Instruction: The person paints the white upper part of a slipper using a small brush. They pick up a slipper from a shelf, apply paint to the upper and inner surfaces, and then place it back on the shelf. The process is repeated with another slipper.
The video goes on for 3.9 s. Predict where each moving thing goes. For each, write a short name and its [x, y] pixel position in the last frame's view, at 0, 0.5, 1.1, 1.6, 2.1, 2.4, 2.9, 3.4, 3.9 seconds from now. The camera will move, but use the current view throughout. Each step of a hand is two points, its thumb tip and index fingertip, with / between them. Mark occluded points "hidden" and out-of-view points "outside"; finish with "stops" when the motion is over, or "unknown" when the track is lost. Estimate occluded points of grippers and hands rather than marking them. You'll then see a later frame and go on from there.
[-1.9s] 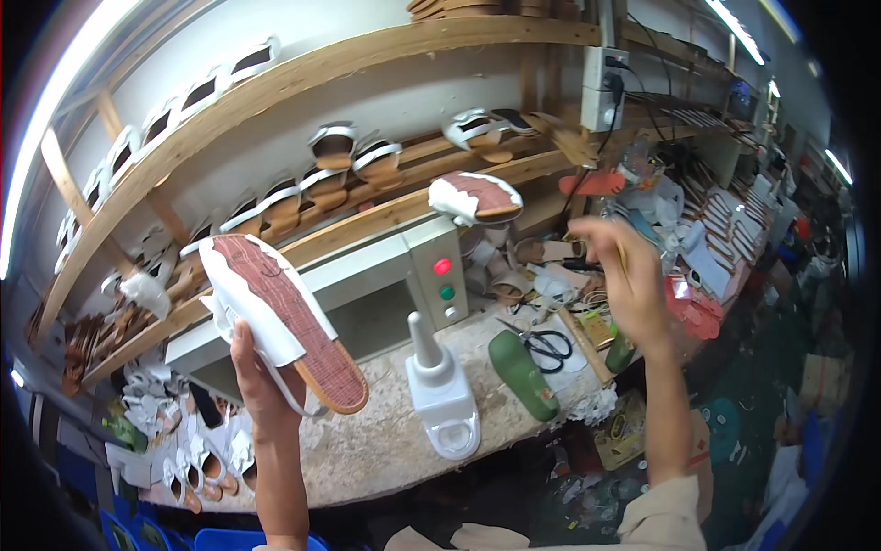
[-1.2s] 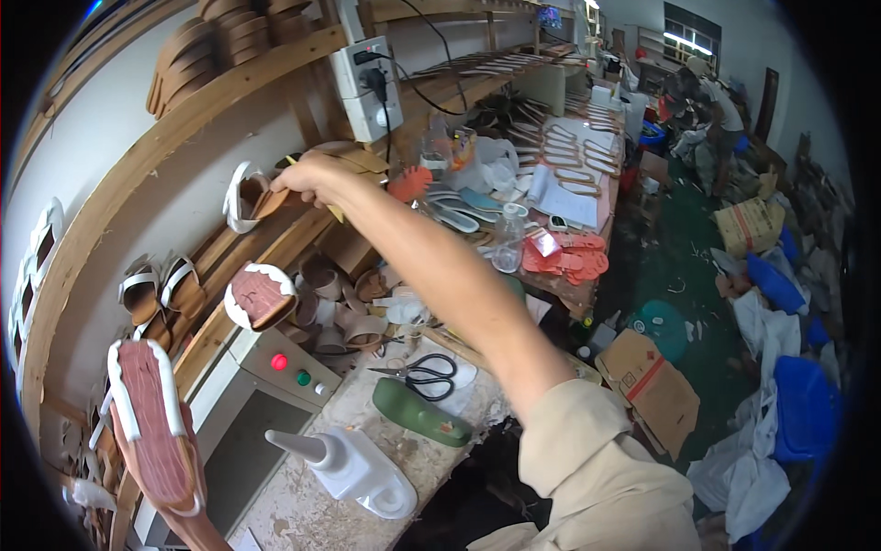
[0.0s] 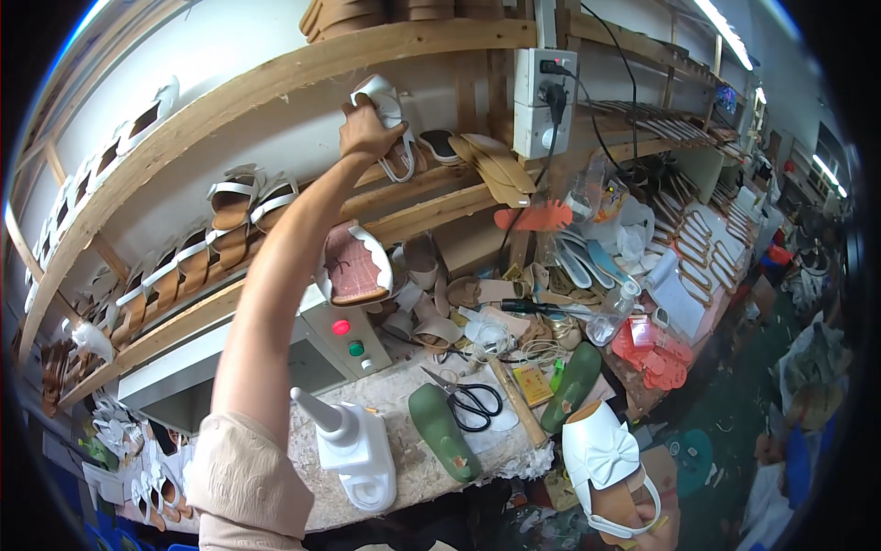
white sandal with reddish sole: [388, 127] [408, 147] [407, 146] [407, 146] hidden hidden hidden hidden hidden
white sandal with reddish sole: [608, 471] [588, 466] [544, 455] [357, 529] [277, 531] [261, 539] [262, 540] [277, 543] [271, 535]
small yellow brush: [658, 525] [642, 520] [601, 516] outside outside [366, 545] [393, 494] [382, 489] [307, 538]
left hand: [404, 125]/[370, 106] [417, 156]/[395, 118] [398, 344]/[396, 321] outside/[375, 478] outside/[299, 536] outside/[282, 516] outside/[261, 511] [282, 549]/[275, 512] [295, 545]/[257, 518]
right hand: [628, 520]/[626, 513] [611, 517]/[610, 508] [571, 506]/[577, 507] [453, 530]/[448, 522] outside/[372, 538] outside/[381, 510] [395, 498]/[394, 489] [383, 493]/[381, 484] [308, 535]/[309, 524]

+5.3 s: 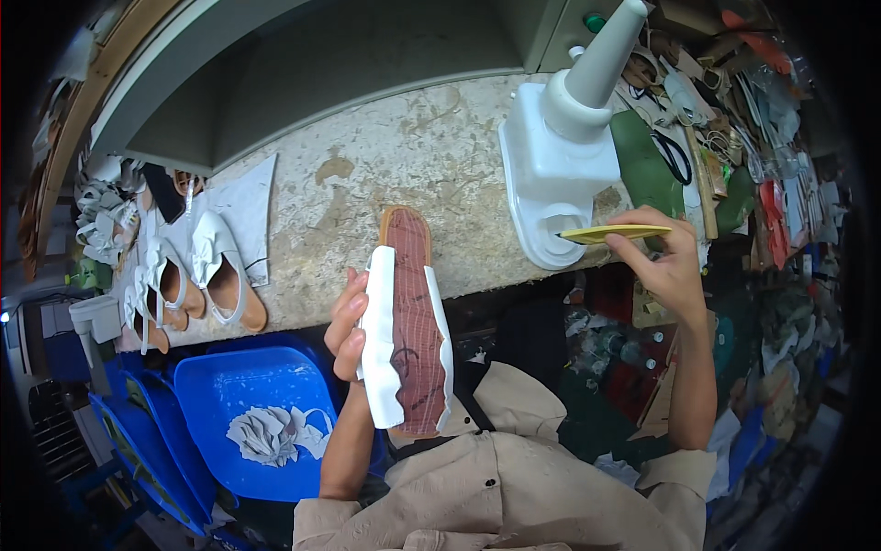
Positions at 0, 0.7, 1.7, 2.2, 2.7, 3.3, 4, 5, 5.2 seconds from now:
white sandal with reddish sole: [407, 331] [429, 319] [464, 354] [468, 359] [475, 363] [474, 373] [455, 367] [434, 352] [427, 344]
small yellow brush: [613, 233] [600, 235] [580, 287] [588, 332] [578, 352] [592, 340] [551, 364] [531, 403] [542, 411]
left hand: [392, 360]/[362, 333] [452, 367]/[425, 377] [453, 372]/[478, 412] [461, 385]/[484, 421] [464, 384]/[486, 432] [467, 393]/[479, 440] [472, 392]/[465, 442] [468, 373]/[434, 425] [462, 375]/[424, 414]
right hand: [615, 240]/[616, 223] [605, 235]/[598, 215] [592, 294]/[602, 258] [584, 346]/[610, 325] [585, 357]/[592, 356] [594, 337]/[607, 325] [545, 374]/[562, 353] [516, 430]/[523, 408] [526, 419]/[549, 397]

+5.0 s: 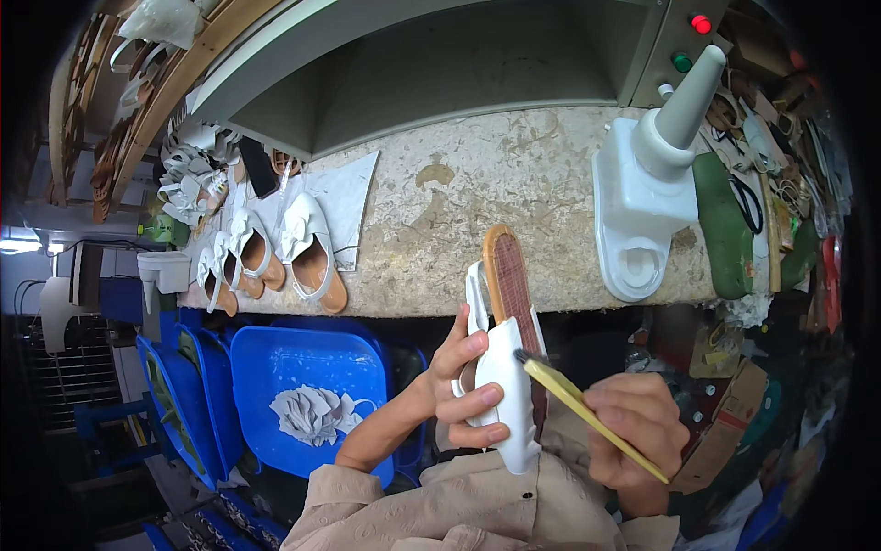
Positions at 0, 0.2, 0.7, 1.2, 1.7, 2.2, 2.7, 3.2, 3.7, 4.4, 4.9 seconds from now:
white sandal with reddish sole: [508, 358] [503, 350] [486, 335] [471, 324] [461, 319] [456, 315] [458, 314] [467, 312] [471, 314] [423, 320] [439, 334]
small yellow brush: [591, 416] [598, 426] [565, 432] [535, 468] [540, 449] [534, 458] [569, 411] [573, 420] [605, 414] [688, 278] [669, 264]
left hand: [533, 385]/[494, 425] [528, 386]/[488, 413] [509, 360]/[482, 394] [500, 352]/[466, 374] [491, 342]/[470, 371] [481, 332]/[446, 355] [487, 322]/[442, 339] [500, 321]/[451, 329] [502, 324]/[452, 328] [449, 368]/[421, 319] [477, 381]/[467, 342]
right hand: [571, 440]/[583, 418] [581, 432]/[608, 412] [557, 437]/[573, 418] [531, 479]/[536, 465] [536, 457]/[541, 443] [532, 464]/[536, 453] [570, 416]/[567, 404] [567, 428]/[571, 419] [595, 411]/[606, 406] [688, 284]/[686, 266] [666, 272]/[663, 258]

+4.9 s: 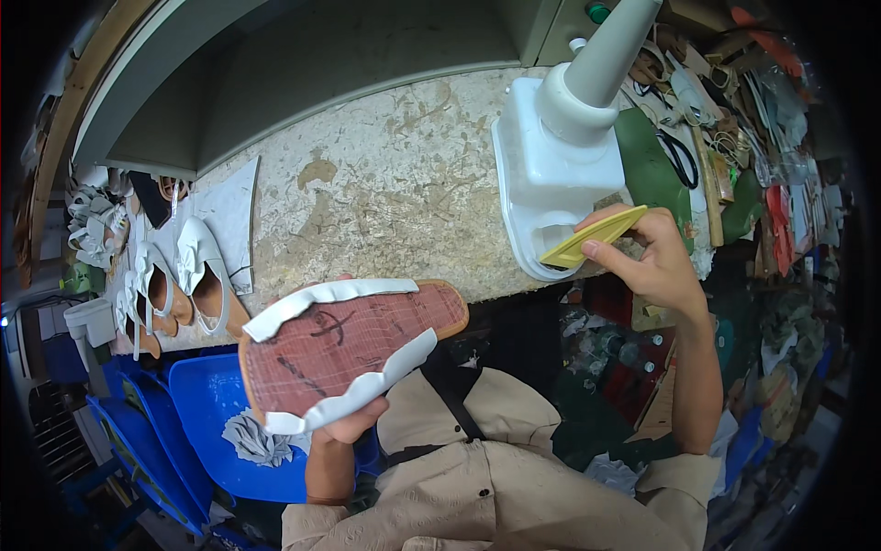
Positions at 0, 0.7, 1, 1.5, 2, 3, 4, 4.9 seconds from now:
white sandal with reddish sole: [344, 351] [395, 346] [396, 340] [395, 342] [390, 336] [402, 343] [411, 368] [410, 358]
small yellow brush: [595, 237] [556, 372] [548, 398] [577, 385] [570, 353] [561, 409] [560, 419] [542, 417]
left hand: [396, 392]/[374, 357] [448, 379]/[386, 368] [427, 365]/[407, 359] [428, 370]/[408, 360] [414, 366]/[417, 374] [417, 374]/[418, 356] [418, 399]/[407, 332] [443, 403]/[390, 297]
right hand: [593, 246]/[587, 230] [557, 387]/[583, 348] [539, 406]/[564, 381] [579, 394]/[593, 358] [576, 360]/[571, 315] [553, 413]/[572, 401] [563, 441]/[571, 424] [516, 427]/[533, 415]

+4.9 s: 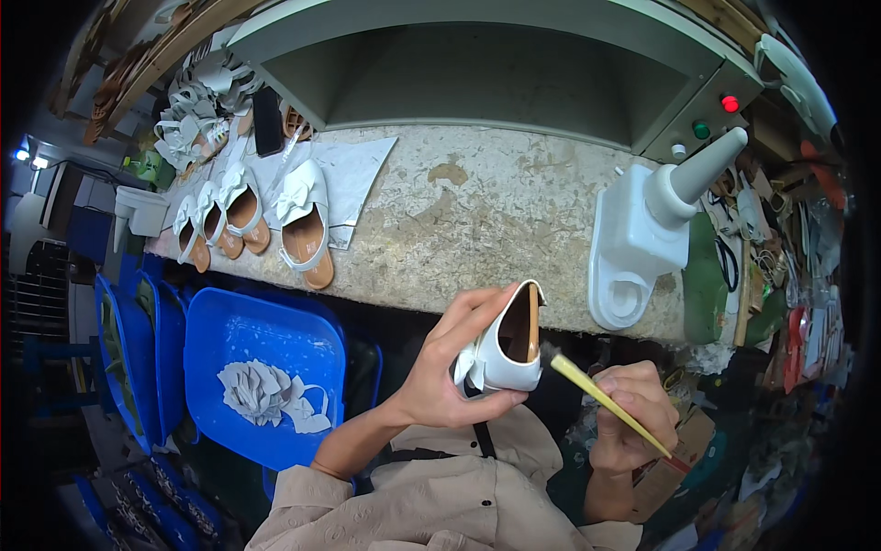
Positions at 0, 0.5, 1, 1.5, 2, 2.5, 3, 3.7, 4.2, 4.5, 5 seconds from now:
white sandal with reddish sole: [507, 342] [497, 333] [493, 328] [495, 345] [497, 361] [497, 367] [482, 335] [469, 332] [507, 345] [511, 343] [512, 339]
small yellow brush: [608, 402] [545, 421] [541, 424] [585, 396] [602, 298] [599, 304] [675, 318] [653, 299] [604, 304] [592, 333] [589, 384]
left hand: [514, 391]/[514, 286] [510, 390]/[497, 293] [503, 385]/[500, 316] [495, 386]/[499, 312] [492, 395]/[508, 320] [494, 399]/[513, 321] [452, 335]/[469, 297] [428, 319]/[468, 309] [493, 353]/[505, 310] [503, 358]/[504, 308] [498, 351]/[507, 315]
right hand: [584, 410]/[604, 398] [533, 425]/[552, 414] [522, 427]/[542, 414] [570, 402]/[589, 380] [601, 308]/[604, 273] [602, 312]/[600, 279] [667, 329]/[675, 312] [657, 300]/[652, 290] [599, 318]/[614, 291] [585, 342]/[601, 319] [581, 384]/[596, 369]

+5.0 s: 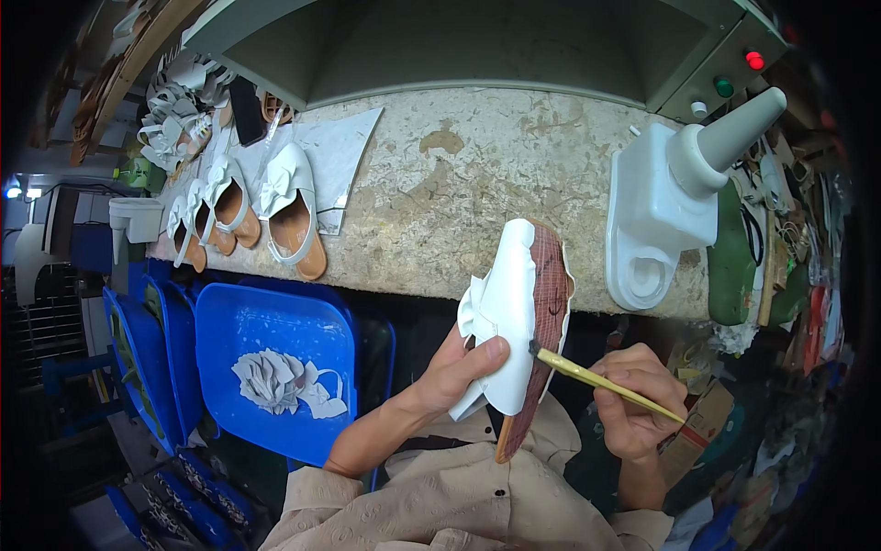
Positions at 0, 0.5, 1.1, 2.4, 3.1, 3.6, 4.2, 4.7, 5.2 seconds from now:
white sandal with reddish sole: [522, 328] [522, 330] [524, 321] [509, 303] [510, 284] [516, 277] [512, 248] [507, 233] [516, 236]
small yellow brush: [607, 384] [589, 403] [602, 383] [589, 445] [600, 414] [620, 376] [621, 377] [613, 388] [616, 380]
left hand: [505, 345]/[517, 297] [502, 336]/[516, 301] [513, 322]/[518, 287] [518, 303]/[514, 268] [526, 289]/[500, 241] [537, 291]/[489, 221] [529, 240]/[485, 202] [524, 212]/[489, 190] [527, 206]/[503, 195]
right hand: [598, 383]/[616, 368] [575, 396]/[605, 384] [591, 384]/[613, 371] [577, 442]/[587, 435] [598, 406]/[607, 400] [614, 382]/[625, 362] [617, 388]/[637, 364] [605, 391]/[622, 381] [626, 393]/[619, 379]

